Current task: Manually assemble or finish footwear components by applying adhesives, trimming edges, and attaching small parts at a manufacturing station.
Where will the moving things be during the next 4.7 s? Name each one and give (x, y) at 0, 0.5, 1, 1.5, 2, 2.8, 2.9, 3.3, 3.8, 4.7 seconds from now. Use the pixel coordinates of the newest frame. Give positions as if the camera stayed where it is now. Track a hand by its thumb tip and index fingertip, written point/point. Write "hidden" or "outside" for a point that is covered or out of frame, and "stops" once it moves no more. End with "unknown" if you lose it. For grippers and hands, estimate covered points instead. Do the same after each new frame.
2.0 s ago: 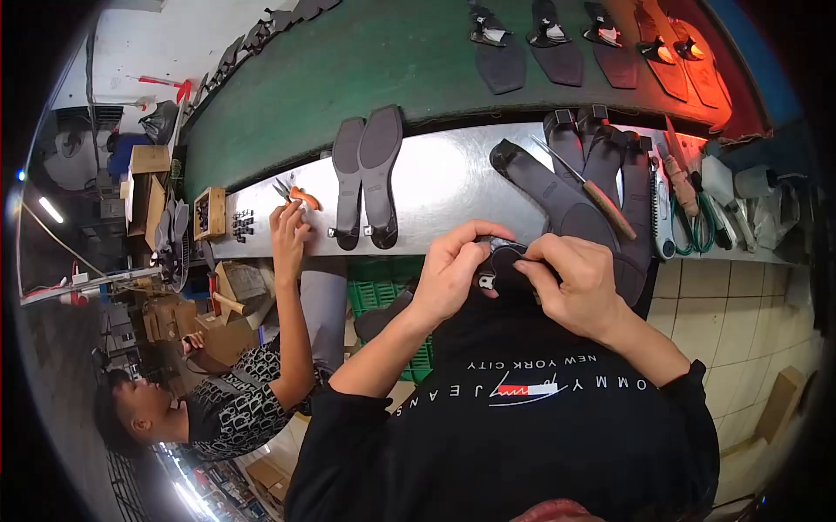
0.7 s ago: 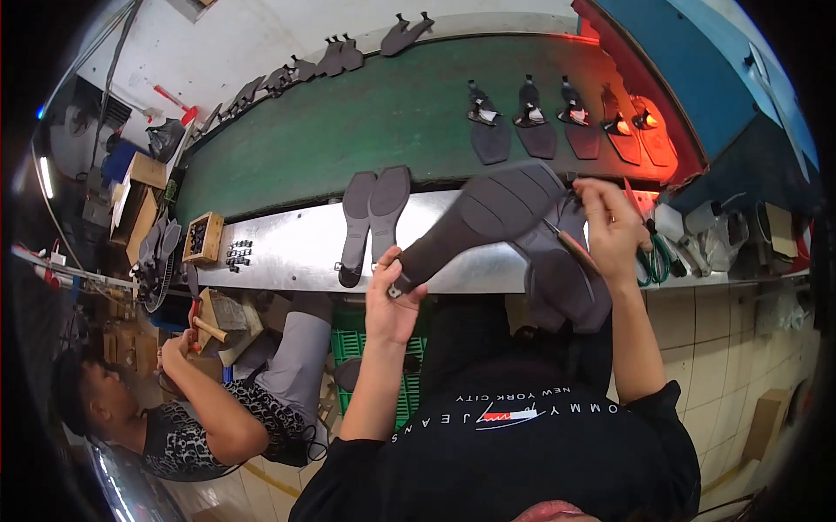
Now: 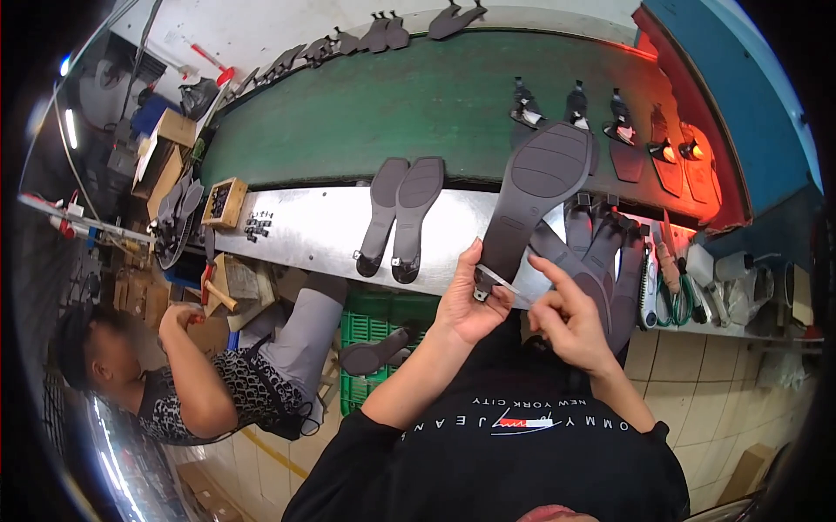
dark sandal sole with black heel: (529, 198) (548, 220) (563, 266) (557, 262) (567, 254) (543, 200) (464, 165) (479, 194) (514, 204) (383, 197)
wooden-handled metal blade tool: (525, 298) (545, 271) (531, 311) (509, 300) (542, 281) (501, 319) (519, 287) (508, 296) (500, 314) (585, 260)
left hand: (475, 241)/(491, 244) (490, 246)/(509, 254) (455, 238)/(495, 271) (408, 235)/(480, 264) (428, 237)/(494, 267) (430, 210)/(474, 245) (445, 212)/(486, 242) (426, 226)/(481, 253) (455, 217)/(498, 252) (373, 205)/(368, 202)
right hand: (538, 308)/(534, 261) (550, 286)/(536, 268) (536, 294)/(511, 285) (517, 308)/(511, 291) (546, 291)/(528, 273) (515, 331)/(513, 326) (535, 300)/(532, 297) (519, 304)/(520, 301) (512, 325)/(516, 320) (591, 272)/(588, 270)

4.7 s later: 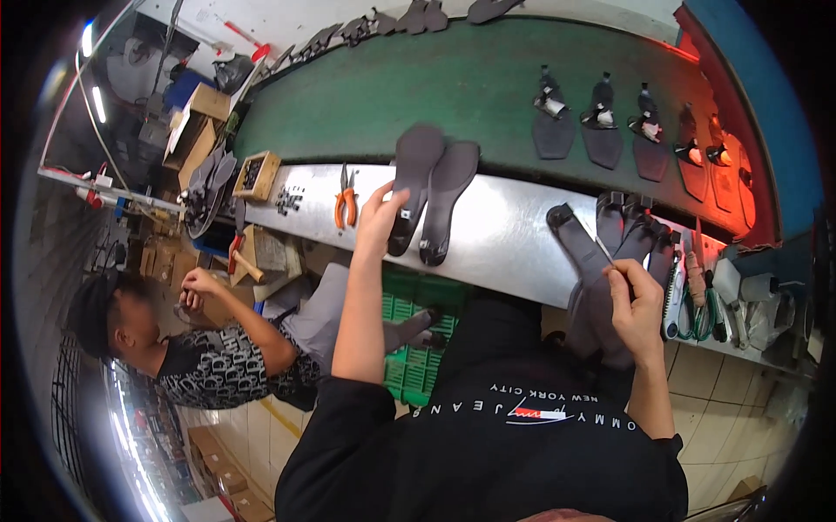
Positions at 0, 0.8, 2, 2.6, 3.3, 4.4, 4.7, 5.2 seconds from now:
dark sandal sole with black heel: (413, 180) (285, 258) stops
dark sandal sole with black heel: (551, 117) (560, 114) (575, 282) (559, 303) (559, 306) (574, 308) (592, 316) (583, 327)
wooden-handled metal blade tool: (610, 261) (617, 245) (625, 268) stops
left hand: (403, 187)/(399, 184) (540, 101)/(530, 91) (524, 273)/(533, 248) (517, 302)/(523, 273) (518, 309)/(531, 278) (519, 305)/(548, 275) (523, 313)/(547, 279) (524, 315)/(551, 284)
right hand: (616, 274)/(612, 272) (620, 262)/(623, 244) (592, 310)/(623, 286) (567, 334)/(573, 289) (569, 334)/(569, 293) (561, 327)/(559, 311) (557, 332)/(550, 318) (550, 354)/(557, 333)

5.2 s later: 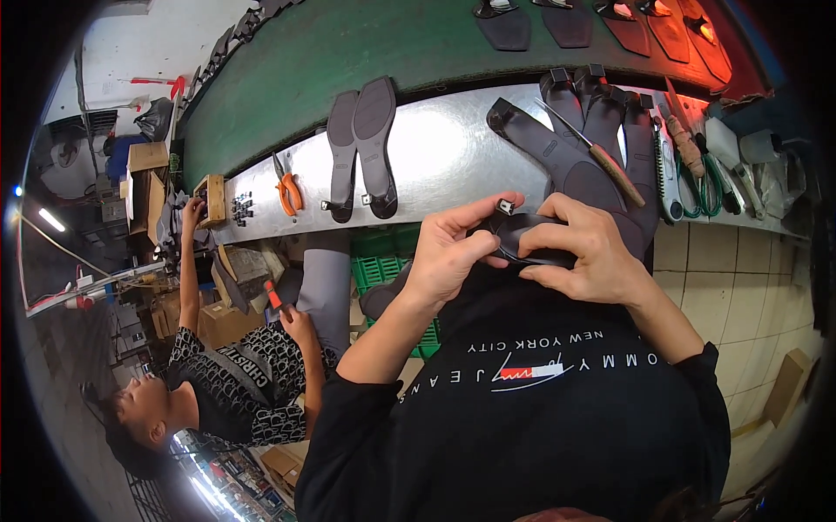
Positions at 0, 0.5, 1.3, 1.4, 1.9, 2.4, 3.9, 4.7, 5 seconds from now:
dark sandal sole with black heel: (555, 239) (558, 235) (549, 233) (551, 234) (547, 233) (511, 205) (517, 146) (522, 184) (395, 112)
wooden-handled metal blade tool: (597, 155) (597, 155) (597, 155) (597, 155) (597, 155) hidden (488, 241) (481, 231) (493, 219)
left hand: (492, 239)/(512, 195) (488, 232)/(505, 180) (494, 232)/(511, 218) (499, 232)/(515, 223) (504, 230)/(498, 230) (444, 200)/(446, 200) (386, 187)/(446, 191) (350, 201)/(447, 194) (397, 169)/(444, 185)
right hand: (536, 275)/(535, 249) (530, 265)/(530, 249) (528, 242)/(544, 237) (528, 242)/(544, 236) (527, 242)/(532, 223) (547, 162)/(543, 136) (494, 244)/(477, 199) (502, 238)/(487, 229) (513, 235)/(504, 224)

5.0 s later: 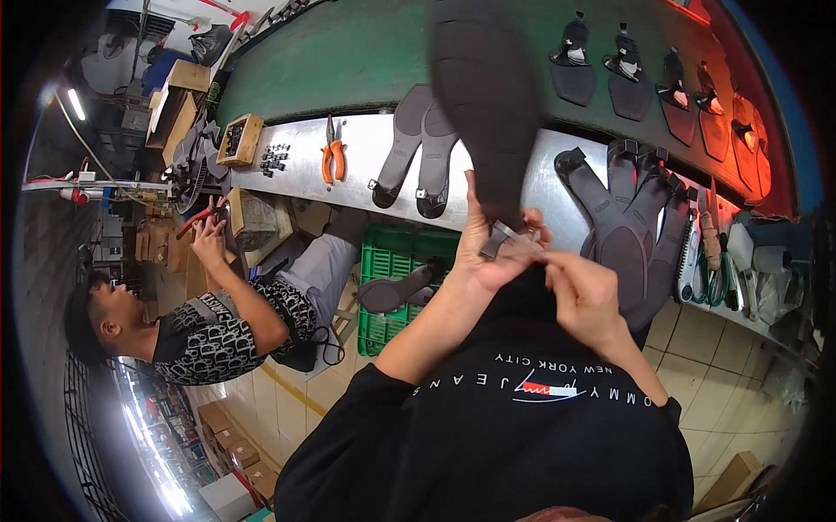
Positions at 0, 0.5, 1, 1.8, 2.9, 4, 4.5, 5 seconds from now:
dark sandal sole with black heel: (494, 124) (503, 149) (494, 142) (395, 121) (395, 121) (395, 121) hidden hidden
dark sandal sole with black heel: (572, 67) (572, 67) (572, 67) (572, 67) (618, 239) (591, 257) stops
wooden-handled metal blade tool: (538, 252) (531, 256) (530, 258) (622, 193) (640, 216) stops
left hand: (464, 175)/(505, 206) (463, 173)/(508, 207) (438, 141)/(487, 164) (551, 52)/(530, 28) (555, 228)/(564, 201) (542, 243)/(554, 210) (546, 248)/(556, 213) (547, 254)/(556, 215)
right hand: (552, 272)/(548, 259) (543, 268)/(548, 268) (545, 273)/(546, 270) (625, 213)/(629, 185) (662, 258)/(673, 226) (595, 287)/(607, 244) stops

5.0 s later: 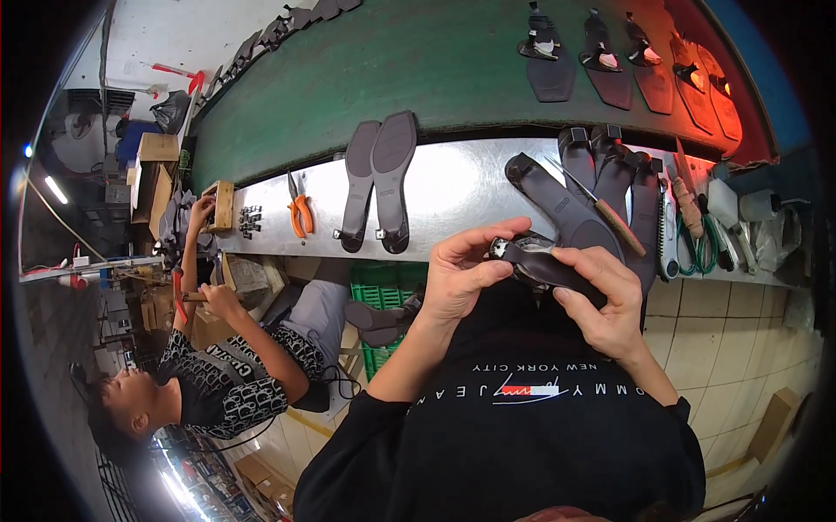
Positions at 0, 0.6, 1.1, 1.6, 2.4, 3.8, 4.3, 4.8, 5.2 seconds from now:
dark sandal sole with black heel: (551, 269) (559, 280) (558, 274) (560, 272) (563, 275) (554, 286) (548, 286) (544, 298) (507, 207)
left hand: (507, 272)/(508, 231) (499, 291)/(517, 260) (514, 281)/(534, 245) (509, 272)/(531, 230) (520, 266)/(534, 227) (525, 278)/(541, 265) (526, 272)/(528, 272) (522, 298)/(523, 289) (434, 255)/(446, 241)
right hand: (562, 292)/(559, 253) (562, 298)/(558, 264) (559, 287)/(556, 253) (561, 283)/(555, 271) (555, 307)/(555, 282) (555, 293)/(569, 288) (547, 293)/(553, 277) (555, 296)/(556, 294) (599, 194)/(598, 181)

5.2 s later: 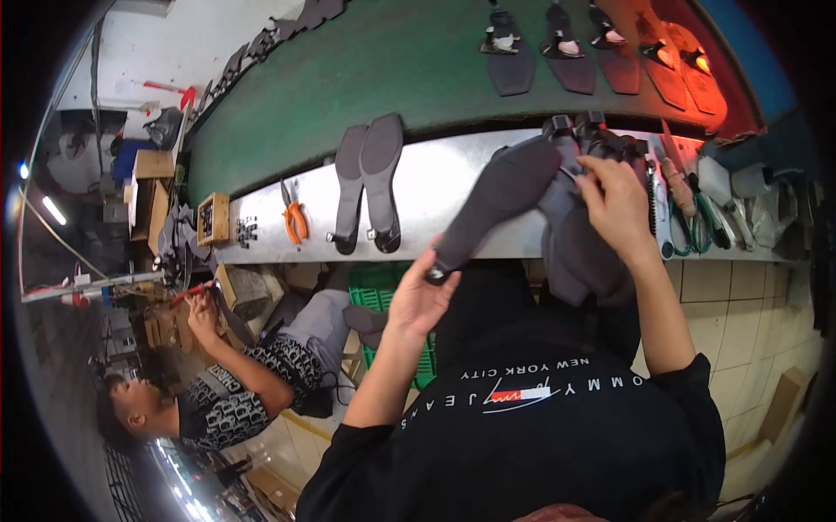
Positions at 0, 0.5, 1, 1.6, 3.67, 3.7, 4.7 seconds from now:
dark sandal sole with black heel: (496, 198) (510, 200) (550, 193) (566, 212) (511, 149) (518, 160) (564, 177)
wooden-handled metal blade tool: (581, 180) (628, 252) (542, 264) (519, 278) (532, 263) (537, 262) (526, 264)
left hand: (427, 250)/(439, 237) (452, 236)/(472, 234) (494, 226)/(504, 238) (445, 210)/(499, 233) (452, 184)/(503, 198) (455, 185)/(505, 201) (514, 206)/(527, 230)
right hand: (587, 179)/(585, 166) (631, 238)/(617, 217) (546, 272)/(538, 237) (525, 286)/(523, 238) (533, 290)/(528, 271) (538, 279)/(533, 250) (520, 262)/(514, 241)

